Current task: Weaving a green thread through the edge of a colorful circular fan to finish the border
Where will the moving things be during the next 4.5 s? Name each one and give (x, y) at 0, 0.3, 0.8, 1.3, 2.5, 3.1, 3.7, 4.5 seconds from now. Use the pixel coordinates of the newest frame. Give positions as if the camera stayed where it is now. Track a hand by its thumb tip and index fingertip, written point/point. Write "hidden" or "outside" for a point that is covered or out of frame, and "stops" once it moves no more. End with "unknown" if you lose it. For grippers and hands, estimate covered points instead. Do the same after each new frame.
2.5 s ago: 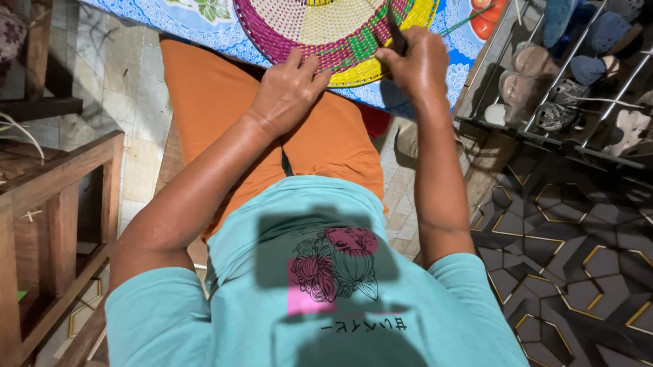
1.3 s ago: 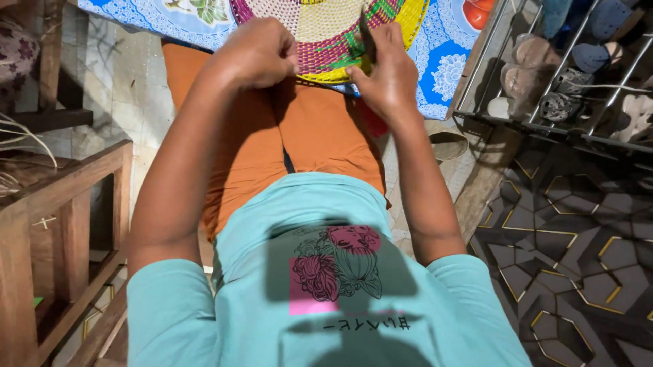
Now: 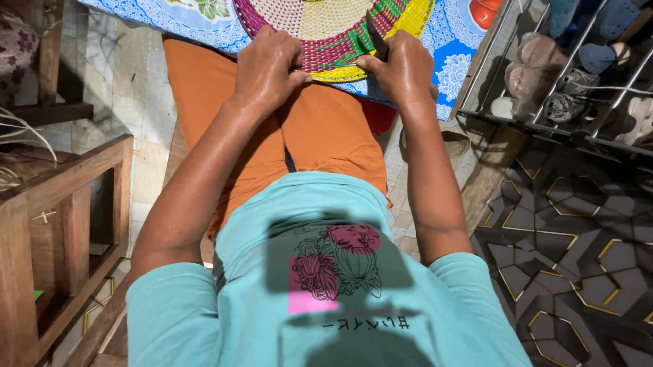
dark-bladed knife: (380, 45) (350, 52) (346, 57) (347, 57) (384, 60) stops
thin green thread: (332, 70) (321, 71) (320, 72) (319, 75) (281, 66) (272, 66) stops
left hand: (310, 79)/(290, 66) (313, 79)/(291, 62) (293, 66)/(295, 74) (309, 85)/(300, 88) (234, 62)/(230, 58) (219, 61)/(212, 63) (214, 58)/(209, 62) (215, 56)/(209, 62)
right hand: (355, 60)/(394, 60) (326, 64)/(361, 69) (339, 69)/(344, 55) (334, 73)/(350, 54) (366, 69)/(379, 67) stops

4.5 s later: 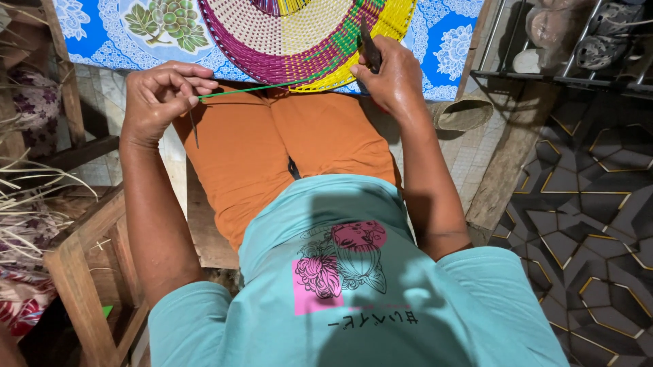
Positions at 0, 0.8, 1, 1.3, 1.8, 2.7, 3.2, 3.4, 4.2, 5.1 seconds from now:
colorful round woven fan: (308, 37) (310, 45) (311, 46) (312, 45) (313, 44) (308, 51) (308, 47) (307, 47) (311, 42) (312, 35)
dark-bladed knife: (372, 54) (383, 100) (379, 95) (378, 86) (377, 86) (356, 115) (395, 41) (387, 39) (383, 33) (365, 44)
thin green thread: (254, 89) (266, 107) (287, 127) (302, 134) (318, 135) (319, 106) (346, 70) (343, 69) (342, 64) (329, 70)
left hand: (198, 93)/(194, 100) (268, 146)/(260, 149) (303, 164)/(298, 169) (325, 173)/(320, 177) (342, 180)/(337, 185) (342, 125)/(336, 134) (292, 89)/(295, 103) (293, 85)/(299, 96) (300, 90)/(308, 88) (301, 84)/(297, 97)
right hand: (353, 67)/(366, 64) (340, 99)/(330, 77) (350, 97)/(344, 104) (354, 96)/(346, 103) (346, 95)/(339, 99) (339, 124)/(356, 132) (370, 56)/(389, 56) (366, 55)/(389, 60) (361, 53)/(382, 58) (342, 60)/(365, 56)

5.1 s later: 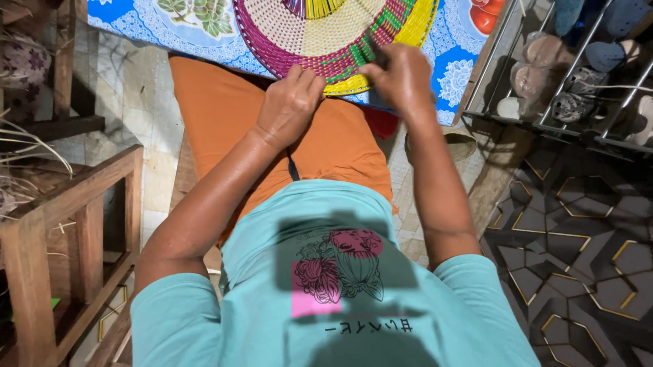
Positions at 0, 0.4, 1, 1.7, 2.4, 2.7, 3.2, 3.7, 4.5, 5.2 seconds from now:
dark-bladed knife: (380, 58) (362, 60) (364, 59) (366, 59) (365, 59) (365, 59) (365, 58) (391, 103) stops
thin green thread: (345, 75) (340, 77) (312, 90) (316, 87) (289, 90) (289, 90) (289, 91) (307, 102) (334, 118) (251, 85)
left hand: (318, 82)/(313, 93) (323, 89)/(314, 81) (257, 113)/(260, 115) (284, 96)/(273, 99) (244, 98)/(237, 99) (244, 98)/(237, 99) (244, 98)/(237, 99) (313, 140)/(308, 138) (348, 153)/(338, 157) (222, 132)/(205, 127)
right hand: (356, 70)/(378, 70) (355, 70)/(372, 71) (351, 69)/(373, 73) (356, 68)/(373, 78) (356, 68)/(375, 76) (356, 68)/(375, 76) (353, 64)/(378, 76) (367, 98)/(345, 90) (372, 97)/(356, 99) (363, 93)/(346, 80)

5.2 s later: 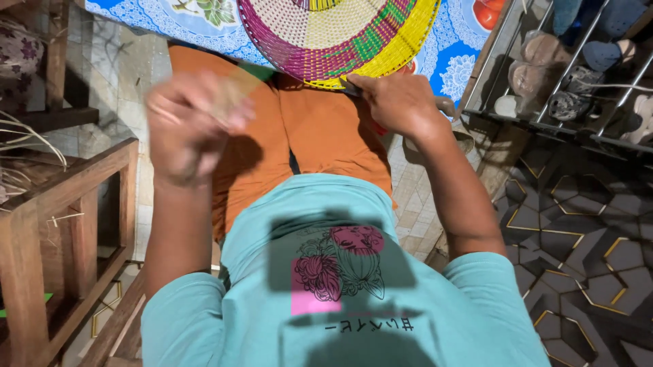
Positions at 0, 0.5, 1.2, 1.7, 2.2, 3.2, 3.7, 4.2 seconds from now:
dark-bladed knife: (396, 97) (372, 116) (416, 28) (414, 27) (412, 22) (392, 29) (373, 39) (369, 46)
thin green thread: (261, 75) (329, 91) (455, 11) (455, 7) (449, 5) (362, 55) (423, 21) (307, 84)
left hand: (231, 123)/(213, 117) (349, 124)/(346, 124) (331, 88)/(328, 67) (332, 89)/(331, 66) (325, 76)/(336, 64) (334, 91)/(322, 68) (306, 77)/(317, 71) (277, 91)/(269, 94)
right hand: (367, 88)/(350, 74) (353, 120)/(360, 123) (388, 35)/(405, 44) (390, 33)/(413, 47) (385, 38)/(416, 49) (369, 45)/(390, 50) (364, 45)/(373, 45) (323, 74)/(370, 42)

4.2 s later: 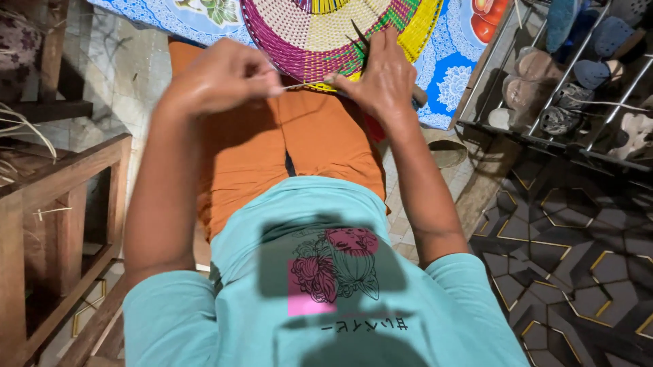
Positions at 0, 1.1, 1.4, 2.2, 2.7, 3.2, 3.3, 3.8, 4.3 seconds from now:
dark-bladed knife: (371, 51) (395, 46) (399, 43) (357, 53) (355, 55) (354, 54) (355, 54) (390, 58) (389, 59)
thin green thread: (309, 84) (345, 72) (347, 70) (324, 72) (305, 77) (318, 73) (311, 74) (315, 70) (296, 66)
left hand: (280, 90)/(272, 92) (306, 73)/(294, 76) (307, 76)/(292, 74) (312, 78)/(296, 64) (263, 91)/(256, 81) (289, 73)/(285, 83) (275, 73)/(272, 83) (281, 75)/(269, 77) (254, 64)/(247, 67)
right hand: (324, 76)/(373, 47) (381, 59)/(400, 64) (383, 59)/(404, 63) (333, 66)/(365, 69) (345, 68)/(355, 55) (343, 62)/(355, 57) (344, 63)/(360, 57) (377, 67)/(388, 70) (376, 67)/(389, 70)

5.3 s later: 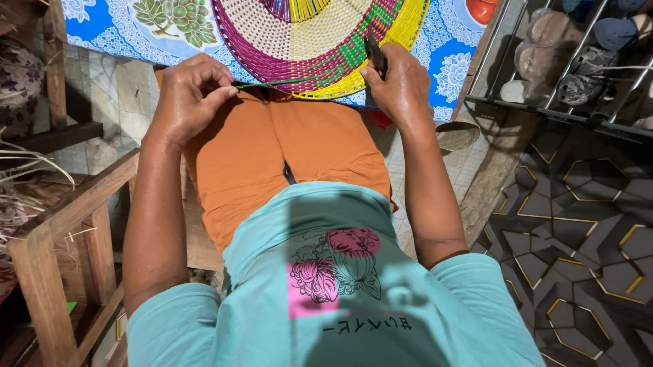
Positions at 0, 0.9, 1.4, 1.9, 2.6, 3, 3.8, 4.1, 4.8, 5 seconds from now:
dark-bladed knife: (379, 59) (377, 106) (374, 104) (373, 103) (410, 46) (396, 41) (393, 38) (390, 38) (359, 49) (361, 48)
thin green thread: (278, 83) (313, 116) (315, 122) (342, 152) (355, 70) (352, 68) (347, 70) (346, 69) (334, 76) (335, 75)
left hand: (234, 85)/(227, 90) (300, 142)/(297, 142) (312, 152)/(311, 150) (349, 204)/(354, 212) (315, 90)/(308, 99) (311, 86)/(318, 84) (306, 90)/(316, 82) (307, 88)/(315, 84) (315, 86)/(303, 79) (291, 88)/(304, 86)
right hand: (365, 70)/(379, 71) (352, 97)/(336, 92) (348, 100)/(336, 94) (350, 98)/(345, 105) (387, 55)/(400, 65) (376, 49)/(392, 59) (371, 57)/(394, 66) (365, 58)/(389, 65) (353, 60)/(370, 62) (353, 59)/(370, 61)

